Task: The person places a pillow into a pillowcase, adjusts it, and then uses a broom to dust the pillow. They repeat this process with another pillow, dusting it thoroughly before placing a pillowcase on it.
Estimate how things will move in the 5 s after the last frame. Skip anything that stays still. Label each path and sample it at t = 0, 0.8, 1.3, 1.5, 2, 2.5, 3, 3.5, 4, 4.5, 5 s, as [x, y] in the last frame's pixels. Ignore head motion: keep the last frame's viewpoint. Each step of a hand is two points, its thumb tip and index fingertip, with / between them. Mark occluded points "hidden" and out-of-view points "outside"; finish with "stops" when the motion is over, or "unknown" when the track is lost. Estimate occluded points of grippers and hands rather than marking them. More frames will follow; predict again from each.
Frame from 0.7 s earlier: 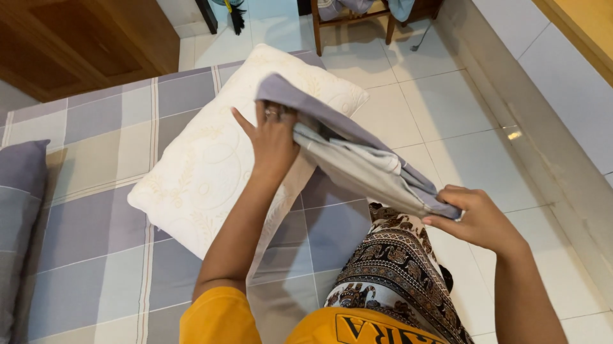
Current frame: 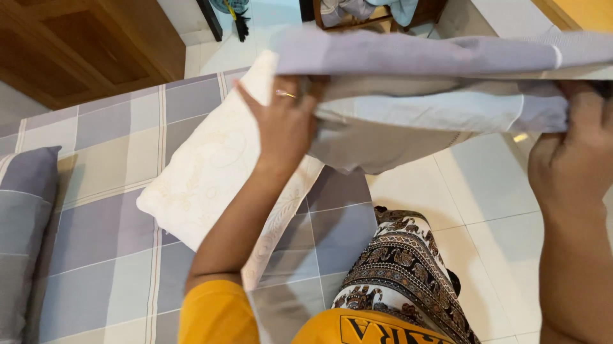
white embroidered pillow: [244, 164] [244, 164] [244, 164] [244, 164] [244, 164] [278, 170] [272, 173] [348, 160] [471, 140] [361, 217] [357, 209]
purple and grey checked pillowcase: [421, 96] [354, 156] [361, 162] [374, 126] outside [236, 101] [229, 100] [338, 125] [283, 117] [299, 117] [313, 127]
left hand: [301, 99]/[315, 85] [275, 165]/[275, 164] [283, 136]/[283, 134] [280, 92]/[273, 95] [67, 43]/[27, 10] [191, 161]/[189, 153] [190, 164]/[193, 162] [271, 150]/[277, 147] [227, 73]/[224, 55] [261, 92]/[258, 83] [284, 114]/[275, 107]
right hand: [555, 133]/[542, 105] [430, 208]/[439, 214] [424, 166]/[432, 168] [435, 75]/[443, 80] [325, 45]/[321, 28] [359, 111]/[370, 119] [351, 88]/[351, 93] unknown

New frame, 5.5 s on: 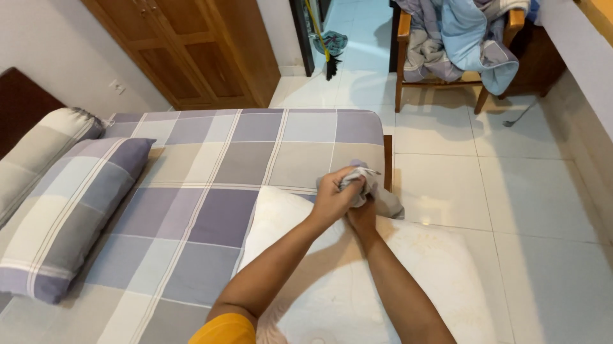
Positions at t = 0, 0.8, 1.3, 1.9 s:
purple and grey checked pillowcase: [369, 189] [376, 173] [335, 144] [273, 163]
left hand: [360, 180]/[365, 184] [323, 127]/[327, 111] [274, 80]/[270, 66] [309, 177]/[308, 166]
right hand: [346, 193]/[350, 180] [401, 220]/[402, 231] [358, 216]/[379, 220] [322, 197]/[338, 173]

